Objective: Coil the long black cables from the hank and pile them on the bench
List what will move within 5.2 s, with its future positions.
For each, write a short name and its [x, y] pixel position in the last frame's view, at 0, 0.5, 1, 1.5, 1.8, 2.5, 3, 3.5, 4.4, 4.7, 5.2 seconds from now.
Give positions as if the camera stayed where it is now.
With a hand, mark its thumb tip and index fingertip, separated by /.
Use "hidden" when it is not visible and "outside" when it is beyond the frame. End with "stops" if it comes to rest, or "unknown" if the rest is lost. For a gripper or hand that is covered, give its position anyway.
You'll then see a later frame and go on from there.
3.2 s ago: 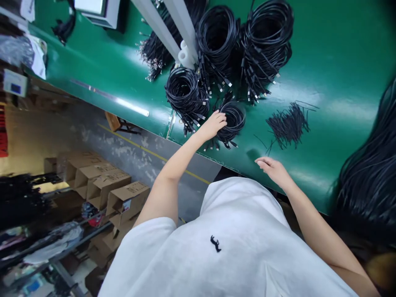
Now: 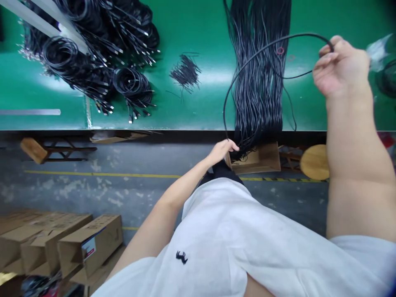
long black cable: [272, 45] [271, 91] [224, 163] [178, 168] [189, 190] [186, 167] [145, 193] [178, 195] [176, 200] [193, 187] [183, 174]
left hand: [235, 144]/[238, 152] [285, 114]/[293, 131] [217, 175]/[225, 178] [117, 196]/[123, 205] [174, 194]/[181, 190] [166, 181]/[171, 183] [106, 206]/[103, 191] [165, 192]/[171, 186] [155, 182]/[165, 180] [188, 192]/[198, 194] [145, 183]/[153, 184]

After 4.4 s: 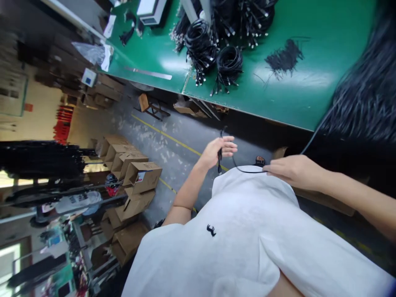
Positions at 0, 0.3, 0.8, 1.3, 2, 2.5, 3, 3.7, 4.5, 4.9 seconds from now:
long black cable: [230, 161] [254, 155] [240, 147] [247, 147] [227, 145] [250, 158] [217, 139] [216, 141] [229, 146] [228, 151]
left hand: [222, 137]/[230, 139] [250, 154]/[254, 164] [213, 135]/[222, 136] [257, 154]/[256, 161] [212, 137]/[219, 137] [251, 165]/[253, 170] [220, 134]/[222, 138] [209, 134]/[212, 134] [207, 137]/[209, 140] [241, 151]/[240, 155]

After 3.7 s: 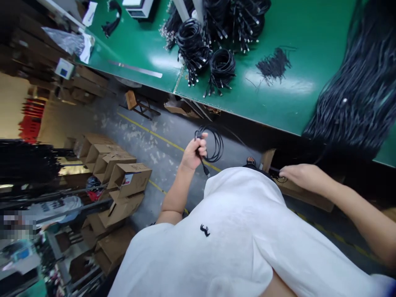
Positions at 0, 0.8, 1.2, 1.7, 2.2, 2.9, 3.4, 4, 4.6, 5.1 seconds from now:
long black cable: [210, 144] [223, 150] [222, 154] [232, 165] [222, 155] [226, 133] [246, 115] [238, 99] [241, 96] [246, 108]
black twist tie: hidden hidden hidden hidden hidden hidden hidden [287, 68] [276, 106] hidden
left hand: [203, 138]/[206, 138] [201, 141]/[203, 144] [235, 155]/[234, 158] [232, 178]/[235, 179] [216, 152]/[215, 156] [216, 128]/[218, 140] [241, 106]/[243, 118] [237, 94]/[236, 107] [241, 97]/[244, 99] [243, 113]/[246, 111]
right hand: [284, 170]/[286, 174] [290, 153]/[290, 154] [254, 170]/[253, 173] [248, 176]/[246, 167] [232, 149]/[235, 154] [229, 126]/[235, 133] [249, 112]/[244, 111] [287, 71]/[287, 73] [275, 104]/[273, 102] [240, 106]/[238, 109]

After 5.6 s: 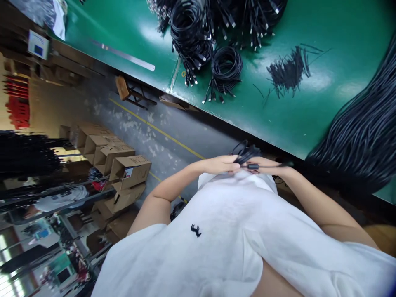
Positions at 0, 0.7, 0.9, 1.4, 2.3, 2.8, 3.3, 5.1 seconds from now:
long black cable: [247, 154] [244, 148] [243, 148] [245, 137] [237, 140] [234, 147] [234, 128] [254, 123]
left hand: [247, 171]/[243, 173] [246, 152]/[238, 159] [247, 152]/[237, 161] [247, 145]/[244, 150] [240, 142]/[238, 146] [243, 142]/[238, 142] [240, 132]/[244, 111] [251, 119]/[251, 123]
right hand: [246, 167]/[249, 170] [248, 150]/[245, 147] [248, 148]/[239, 144] [244, 141]/[246, 145] [234, 143]/[234, 143] [239, 141]/[243, 142] [241, 122]/[242, 120] unknown

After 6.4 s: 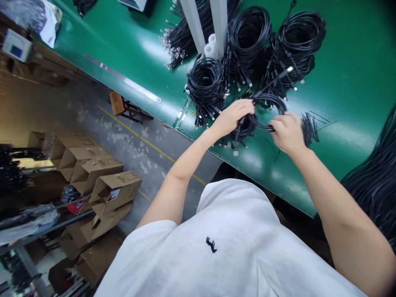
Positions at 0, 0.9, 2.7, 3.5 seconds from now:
long black cable: [267, 111] [244, 120] stops
long black cable: hidden hidden outside [263, 268]
left hand: [245, 116]/[253, 116] [235, 141]/[239, 140] [328, 295]/[327, 294] [256, 270]/[256, 262]
right hand: [268, 131]/[265, 129] [281, 209]/[280, 209] outside [265, 287]/[260, 271]

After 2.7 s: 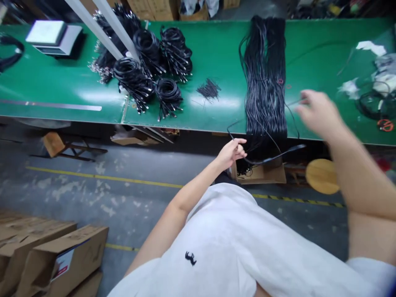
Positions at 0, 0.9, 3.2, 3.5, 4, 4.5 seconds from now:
long black cable: [263, 132] [213, 158] [208, 156] [220, 154] [210, 168] [187, 157]
left hand: [245, 137]/[250, 142] [207, 159]/[210, 162] [193, 143]/[197, 147] [219, 154]/[220, 162] [199, 163]/[205, 165] [178, 143]/[186, 143]
right hand: [290, 111]/[288, 101] [218, 166]/[217, 167] [247, 154]/[246, 157] [228, 130]/[226, 134] [228, 133]/[226, 137] unknown

